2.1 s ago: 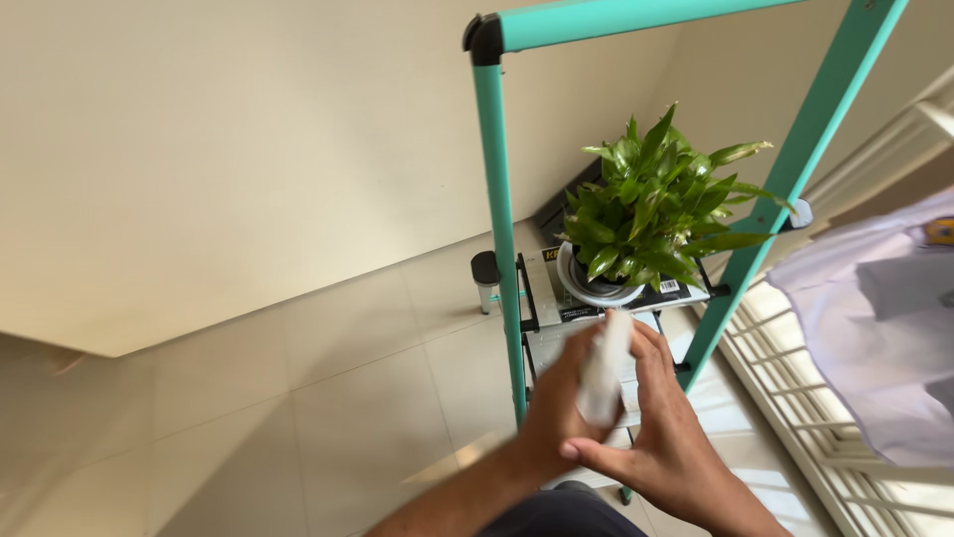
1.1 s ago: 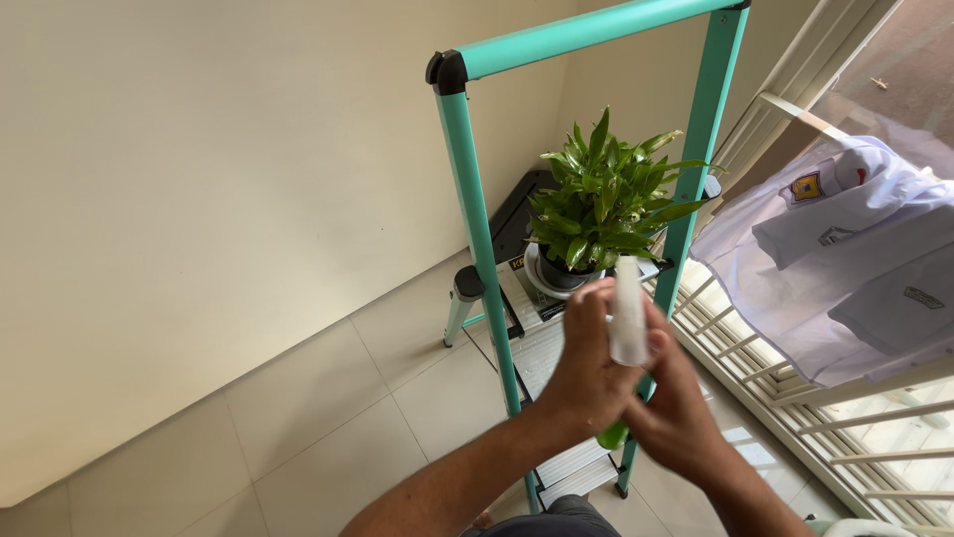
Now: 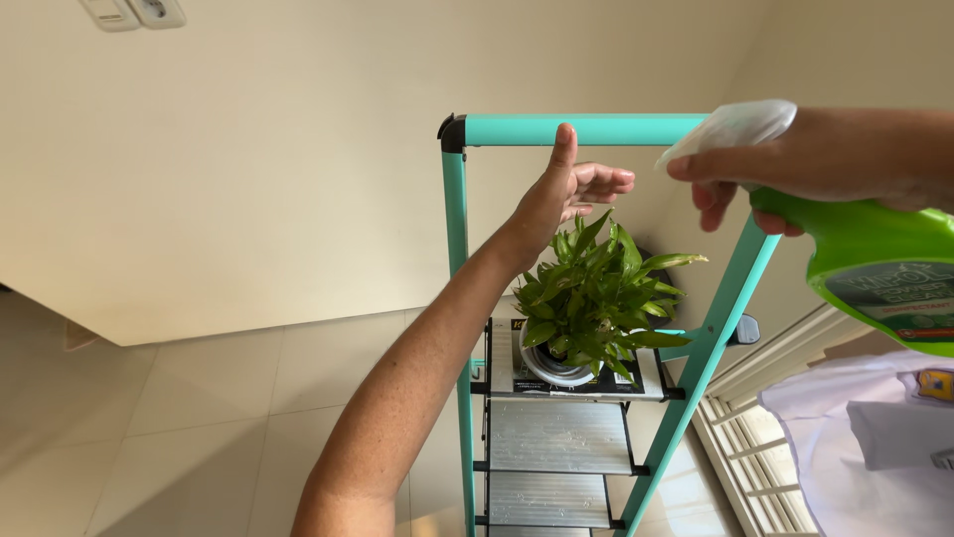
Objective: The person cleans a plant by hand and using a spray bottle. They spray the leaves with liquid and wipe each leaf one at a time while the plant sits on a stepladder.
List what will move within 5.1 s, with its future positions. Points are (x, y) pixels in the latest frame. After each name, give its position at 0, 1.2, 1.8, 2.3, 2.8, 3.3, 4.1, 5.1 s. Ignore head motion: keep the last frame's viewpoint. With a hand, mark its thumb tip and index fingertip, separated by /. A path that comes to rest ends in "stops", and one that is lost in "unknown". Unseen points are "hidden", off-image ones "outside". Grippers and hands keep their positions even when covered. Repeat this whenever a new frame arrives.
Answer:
green spray bottle with white trigger head: (850, 239) (852, 296) (760, 383) (739, 422) (734, 431) (704, 458) (707, 409) (688, 476)
left hand: (558, 133)/(631, 178) (684, 177)/(648, 212) (762, 211)/(689, 235) (756, 205)/(650, 234) (758, 215)/(687, 239) (657, 237)/(635, 178) (454, 249)/(519, 243) (482, 244)/(548, 244)
right hand: (676, 175)/(720, 215) (725, 216)/(731, 254) (750, 318)/(722, 335) (747, 383)/(707, 370) (743, 402)/(707, 399) (703, 439)/(681, 435) (693, 352)/(672, 373) (675, 452)/(671, 448)

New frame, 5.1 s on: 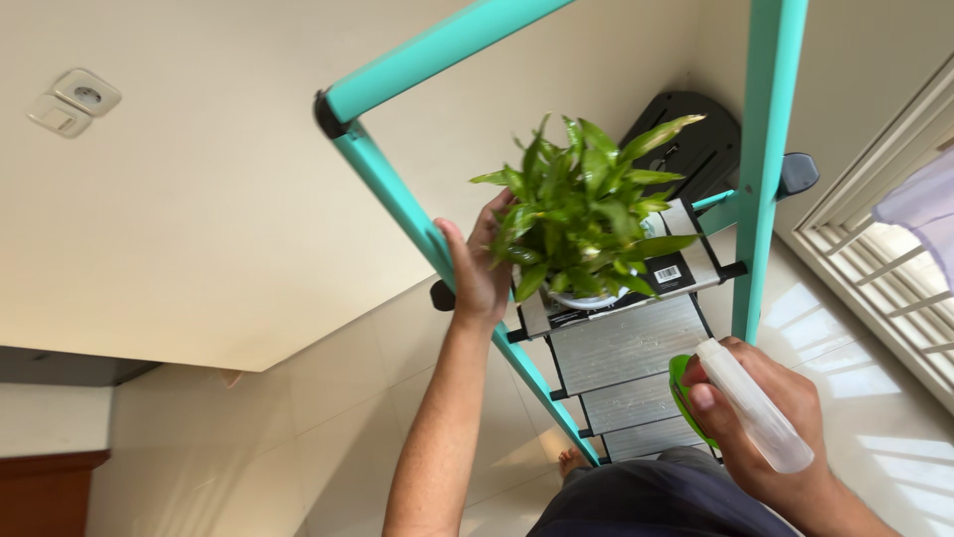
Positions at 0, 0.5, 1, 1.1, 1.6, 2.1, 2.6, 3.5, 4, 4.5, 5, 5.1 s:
green spray bottle with white trigger head: (715, 403) (626, 415) (586, 415) (587, 418) (611, 437) (696, 422) (748, 410) (758, 393) (879, 303) (853, 170) (917, 173) (933, 181)
leafy green potted plant: (581, 221) (581, 221) (581, 221) (581, 221) (601, 222) (597, 215) (588, 221) (573, 235) (582, 236) stops
left hand: (435, 219)/(515, 185) (454, 214)/(532, 182) (490, 254)/(536, 216) (497, 259)/(538, 222) (548, 269)/(550, 231) (561, 266)/(557, 245) (551, 269)/(557, 248) (530, 295)/(523, 272) (473, 166)/(505, 113) (503, 66)/(580, 83) (571, 54)/(623, 99) (592, 57)/(633, 108)
right hand: (694, 381)/(692, 375) (596, 383)/(601, 372) (548, 380)/(562, 382) (552, 384)/(564, 382) (604, 399)/(608, 394) (704, 398)/(691, 384) (728, 376)/(713, 373) (725, 362)/(716, 365) (794, 264)/(776, 266) (632, 136)/(667, 144) (709, 117)/(743, 134) (737, 131)/(776, 148)

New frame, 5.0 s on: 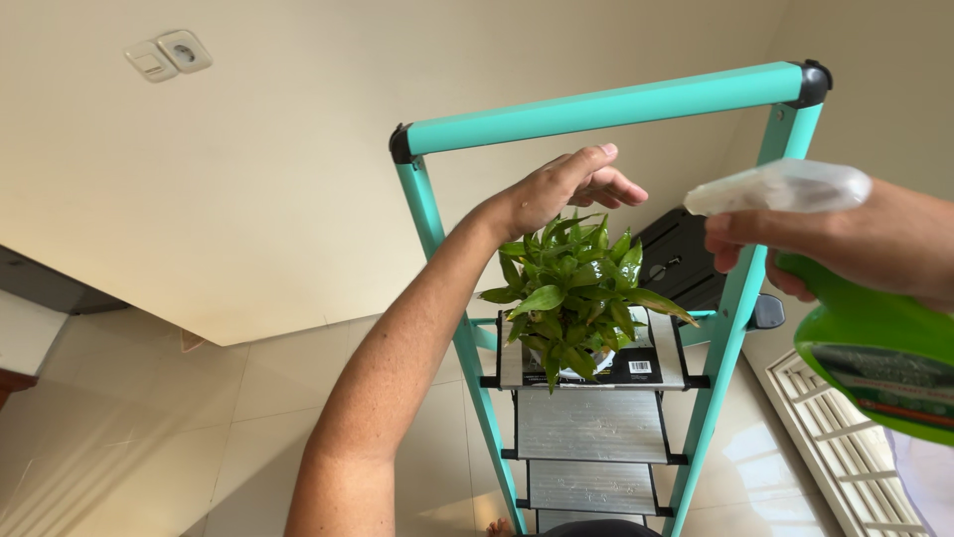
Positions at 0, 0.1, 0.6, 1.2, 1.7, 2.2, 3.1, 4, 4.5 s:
green spray bottle with white trigger head: (857, 321) (870, 332) (763, 411) (725, 454) (663, 492) (580, 505) (604, 461) (621, 438) (633, 442)
left hand: (607, 146)/(641, 194) (623, 154)/(647, 204) (664, 195)/(653, 240) (656, 190)/(656, 229) (526, 403)/(543, 364) (481, 483)/(488, 455) (546, 396)/(530, 350) (533, 355)/(537, 341) (549, 371)/(546, 358)
right hand: (704, 228)/(730, 251) (725, 246)/(755, 270) (733, 311)/(718, 347) (708, 379)/(691, 398) (619, 489)/(650, 450) (570, 454)/(575, 417) (574, 401)/(579, 413) (586, 428)/(591, 418) (597, 434)/(603, 430)

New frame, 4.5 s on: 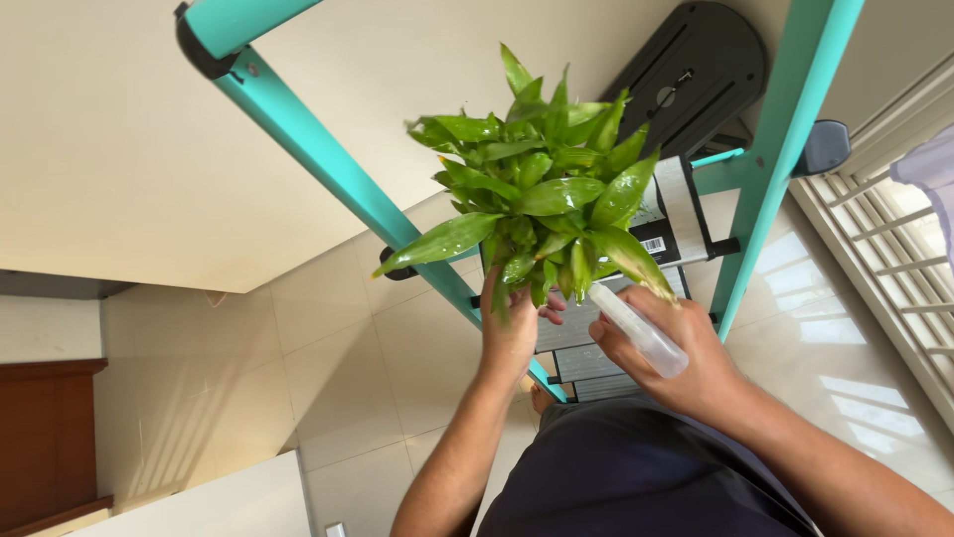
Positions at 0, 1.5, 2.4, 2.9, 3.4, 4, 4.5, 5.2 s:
green spray bottle with white trigger head: (644, 334) (722, 335) (718, 322) (713, 327) (722, 332) (731, 333) (728, 330) (710, 349)
leafy green potted plant: (540, 197) (529, 188) (529, 191) (527, 195) (526, 189) (506, 160) (520, 177) (528, 189)
left hand: (539, 270)/(536, 254) (528, 267)/(534, 258) (544, 278)/(546, 276) (521, 268)/(531, 269) (514, 252)/(526, 244) (491, 226)/(506, 234) (502, 237)/(521, 240) (514, 248)/(526, 242)
right hand: (600, 334)/(608, 327) (663, 292)/(652, 286) (639, 283)/(641, 286) (641, 284)/(643, 287) (660, 287)/(653, 287) (682, 282)/(671, 280) (683, 283)/(666, 276) (648, 316)/(642, 314)

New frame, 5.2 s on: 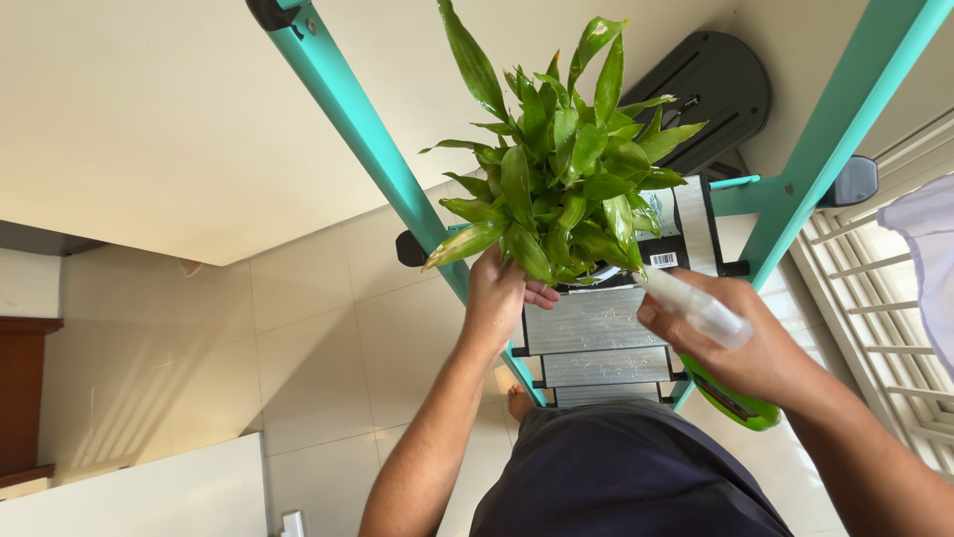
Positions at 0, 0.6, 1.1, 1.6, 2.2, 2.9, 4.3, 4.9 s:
green spray bottle with white trigger head: (713, 358) (711, 358) (723, 334) (711, 329) (700, 328) (709, 335) (718, 336) (725, 338)
left hand: (526, 244)/(536, 241) (583, 317)/(590, 306) (605, 309)/(604, 286) (567, 283)/(568, 280) (564, 283)/(559, 275) (591, 280)/(588, 264) (569, 283)/(564, 282) (586, 280)/(585, 265)
right hand: (655, 322)/(647, 319) (645, 321)/(657, 329) (657, 292)/(661, 294) (648, 289)/(648, 290) (632, 292)/(637, 296) (640, 298)/(650, 305) (653, 295)/(656, 300) (656, 296)/(667, 306)

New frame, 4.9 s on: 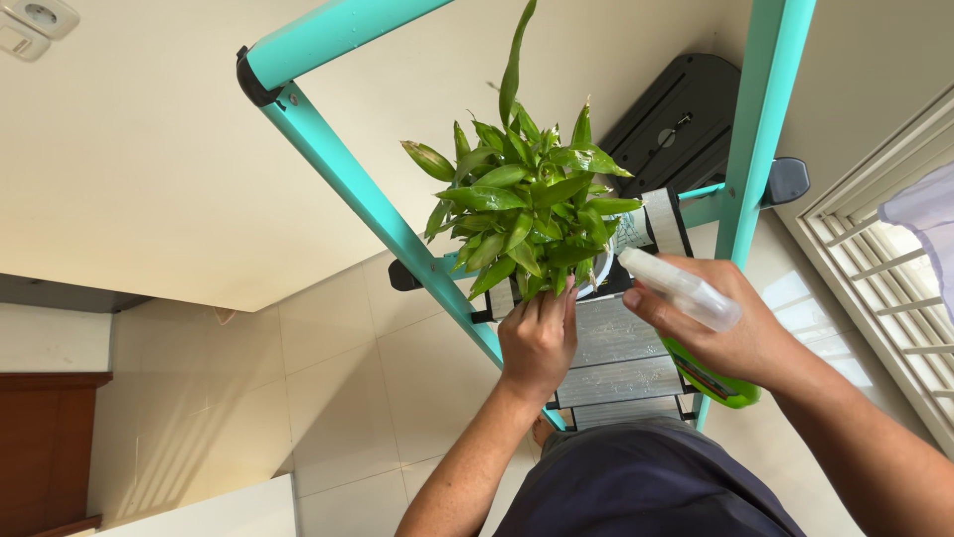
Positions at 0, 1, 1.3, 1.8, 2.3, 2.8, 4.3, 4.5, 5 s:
green spray bottle with white trigger head: (698, 336) (702, 337) (719, 320) (692, 326) (716, 334) (671, 400) (702, 386) (695, 384) (684, 361)
left hand: (572, 292)/(569, 278) (572, 299)/(566, 297) (574, 328)/(558, 314) (423, 192)/(449, 106) (453, 92)/(554, 84) (521, 60)/(599, 76) (526, 90)/(592, 62) (439, 233)/(457, 126) (583, 325)/(577, 316)
right hand: (631, 301)/(643, 310) (637, 308)/(647, 316) (655, 296)/(664, 295) (635, 328)/(646, 334) (661, 294)/(676, 298) (631, 339)/(638, 336) (682, 349)/(676, 350) (666, 350)/(661, 353) (622, 338)/(639, 347)

